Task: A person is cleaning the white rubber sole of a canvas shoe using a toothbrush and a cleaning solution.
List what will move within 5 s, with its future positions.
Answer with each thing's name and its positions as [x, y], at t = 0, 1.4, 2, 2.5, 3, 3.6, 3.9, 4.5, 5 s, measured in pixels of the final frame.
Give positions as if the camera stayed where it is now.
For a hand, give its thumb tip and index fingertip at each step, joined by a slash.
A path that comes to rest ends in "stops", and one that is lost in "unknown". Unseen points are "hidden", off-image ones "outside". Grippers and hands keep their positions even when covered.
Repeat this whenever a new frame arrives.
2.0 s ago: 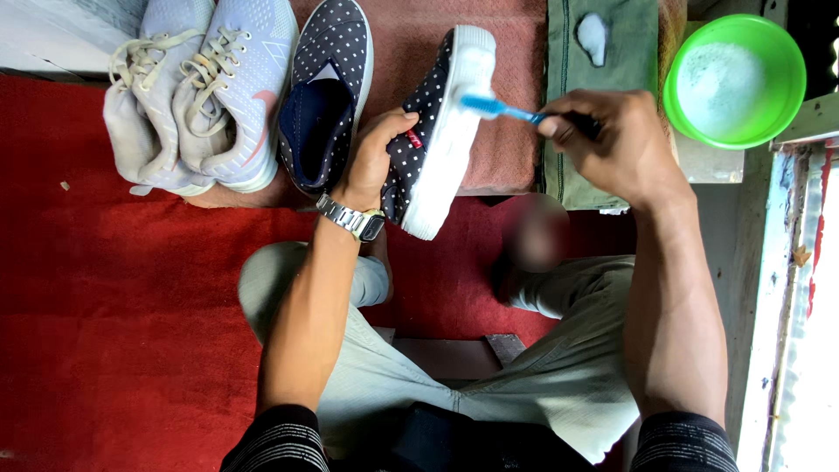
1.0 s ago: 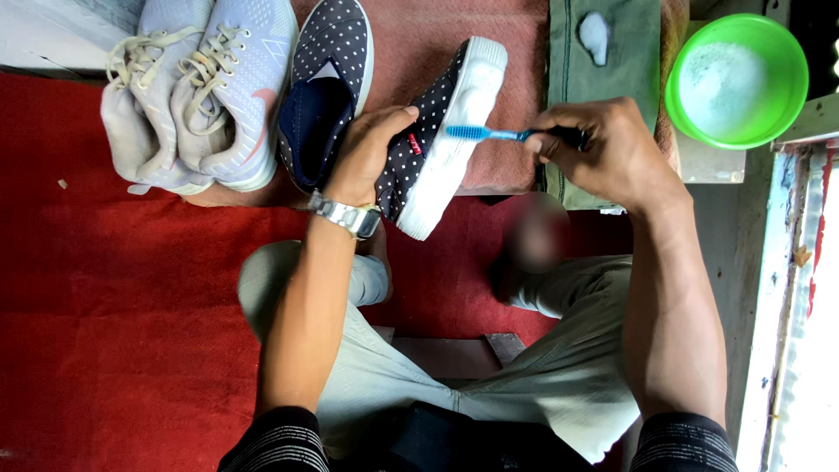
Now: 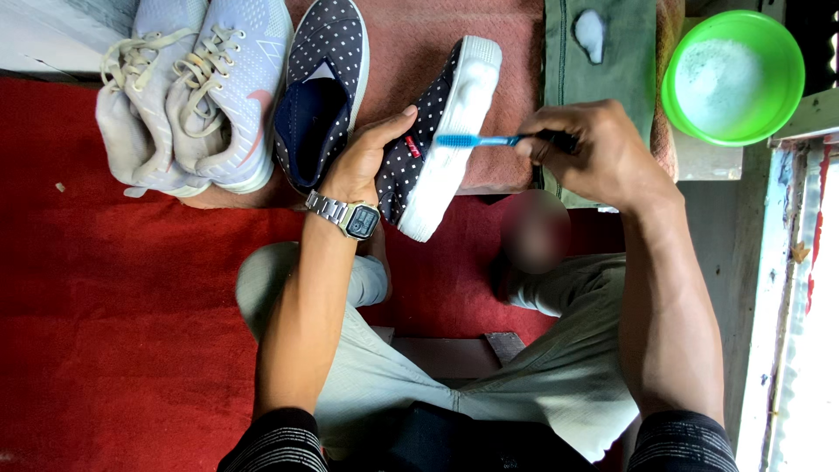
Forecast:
blue toothbrush: [507, 140] [514, 139] [516, 127] [525, 116] [507, 147] [529, 111] [519, 120] [551, 80] [532, 106]
left hand: [417, 112]/[441, 111] [419, 112]/[436, 110] [418, 114]/[432, 111] [435, 111]/[438, 115] [434, 108]/[438, 114] [420, 113]/[439, 112] [419, 113]/[436, 111] [420, 115]/[443, 112] [419, 127]/[436, 125]
right hand: [521, 147]/[517, 142] [524, 146]/[524, 147] [528, 132]/[532, 132] [537, 126]/[535, 128] [521, 146]/[512, 147] [544, 116]/[548, 121] [529, 126]/[533, 129] [567, 85]/[565, 97] [541, 114]/[545, 114]

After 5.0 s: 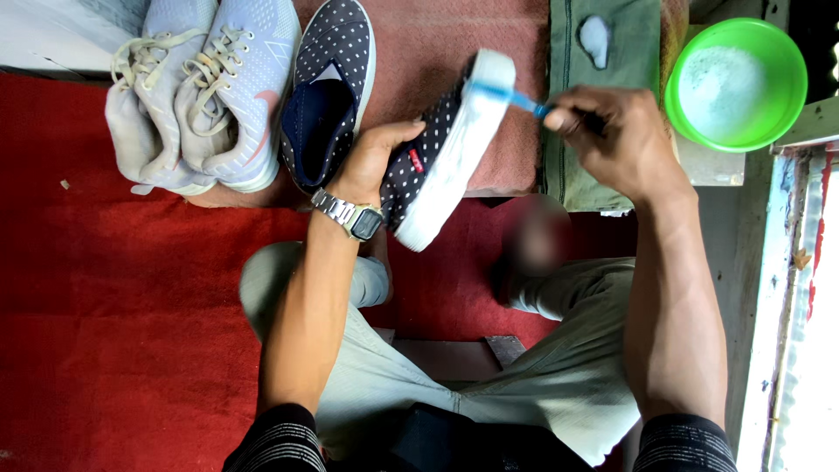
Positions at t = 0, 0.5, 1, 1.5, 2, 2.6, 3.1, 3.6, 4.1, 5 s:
blue toothbrush: [536, 109] [546, 111] [557, 101] [542, 125] [553, 102] [528, 123] [506, 134] [521, 133] [552, 111] [535, 119]
left hand: [423, 129]/[440, 127] [420, 130]/[424, 139] [418, 130]/[423, 134] [416, 130]/[416, 135] [416, 130]/[420, 137] [422, 130]/[433, 135] [417, 125]/[426, 127] [421, 129]/[431, 131] [423, 132]/[431, 135] [421, 129]/[416, 138]
right hand: [545, 117]/[548, 117] [557, 117]/[561, 124] [580, 114]/[573, 119] [556, 131]/[556, 141] [569, 111]/[572, 115] [528, 146]/[520, 155] [509, 151]/[511, 155] [533, 158]/[527, 153] [571, 127]/[563, 127] [569, 138]/[539, 127]

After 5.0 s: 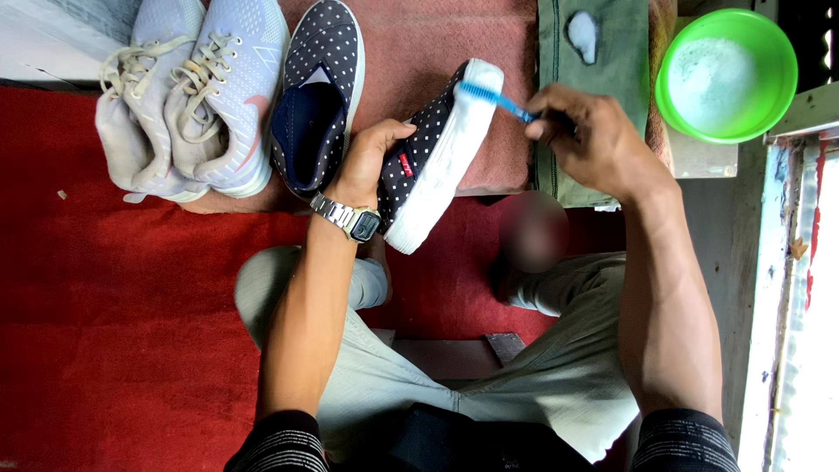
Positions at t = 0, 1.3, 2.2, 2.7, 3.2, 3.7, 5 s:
blue toothbrush: [523, 115] [535, 90] [547, 64] [529, 74] [546, 77] [525, 103] [518, 108]
left hand: [411, 128]/[406, 138] [410, 128]/[405, 136] [412, 129]/[414, 136] [413, 129]/[414, 137] [410, 129]/[407, 135] [409, 126]/[413, 134] [412, 128]/[425, 131]
right hand: [558, 133]/[527, 123] [544, 98]/[539, 94] [561, 62]/[557, 63] [541, 66]/[537, 69] [557, 86]/[555, 82] [534, 112]/[527, 104] [528, 122]/[524, 129]

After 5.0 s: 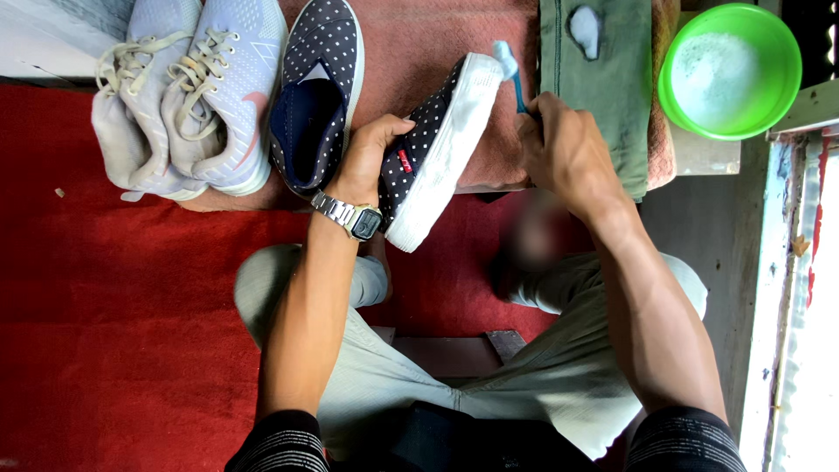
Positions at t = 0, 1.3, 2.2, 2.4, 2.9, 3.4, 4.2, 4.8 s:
navy polka-dot canvas shoe with white sole: [438, 152] [438, 152] [438, 152] [439, 151] [440, 152] [439, 145] [429, 136] [431, 136]
blue toothbrush: [520, 105] [531, 100] [530, 92] [537, 88] [535, 92] [535, 73] [504, 76] [521, 50]
left hand: [412, 125]/[426, 128] [410, 124]/[419, 129] [410, 123]/[406, 133] [411, 123]/[408, 132] [416, 125]/[427, 128] [414, 117]/[423, 118] [409, 108]/[417, 119] [408, 107]/[415, 117]
right hand: [530, 119]/[526, 126] [536, 112]/[548, 114] [535, 100]/[544, 106] [544, 97]/[553, 100] [546, 102]/[549, 93] [543, 81]/[542, 77] [509, 78]/[512, 79] [527, 57]/[528, 53]

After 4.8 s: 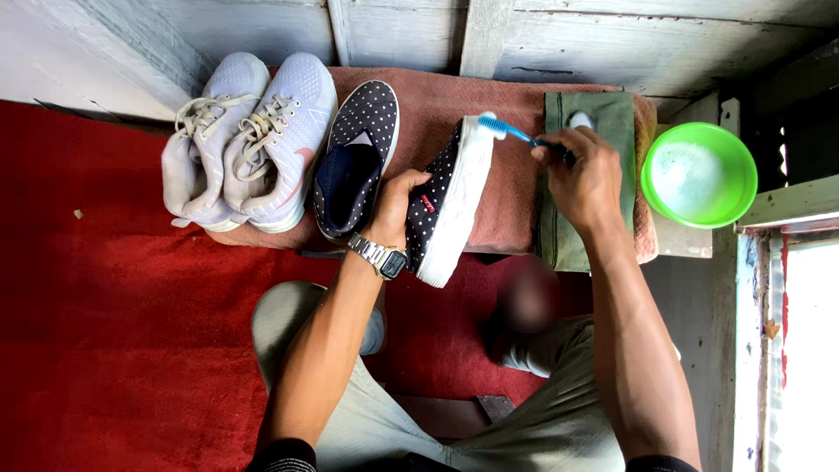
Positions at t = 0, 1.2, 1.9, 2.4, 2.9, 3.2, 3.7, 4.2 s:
blue toothbrush: [532, 142] [527, 143] [524, 158] [519, 171] [516, 178] [514, 182] [519, 180] [501, 249]
right hand: [537, 147]/[538, 144] [532, 139]/[535, 142] [535, 163]/[532, 158] [529, 172]/[528, 170] [525, 178]/[523, 179] [533, 187]/[525, 187] [536, 187]/[529, 177] [512, 251]/[505, 250]

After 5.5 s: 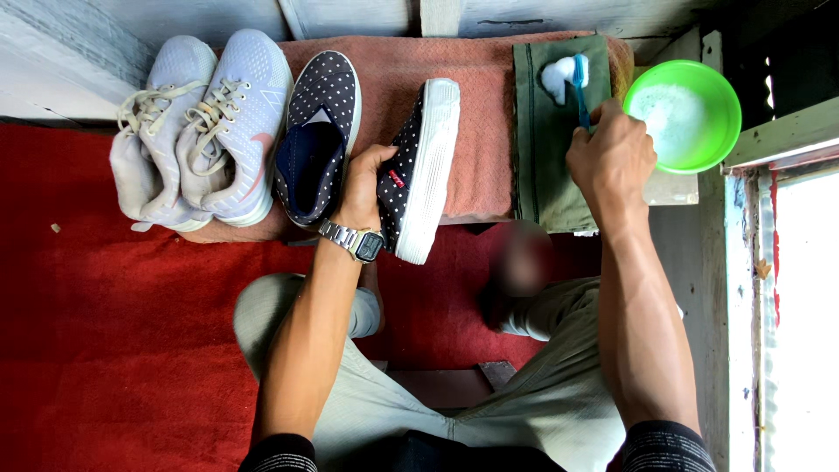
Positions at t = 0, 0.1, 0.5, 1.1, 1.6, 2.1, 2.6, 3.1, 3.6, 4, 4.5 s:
blue toothbrush: [583, 115] [582, 119] [579, 137] [592, 175] [603, 104] [593, 120] [693, 120] [684, 133] [698, 124] [690, 141] [678, 142]
right hand: [583, 133]/[597, 128] [580, 141]/[595, 137] [575, 172]/[597, 153] [593, 190]/[614, 186] [603, 124]/[596, 140] [594, 157]/[599, 155] [704, 141]/[709, 148] [692, 137]/[700, 139] [707, 137]/[711, 162] [706, 157]/[696, 157] [691, 151]/[674, 162]

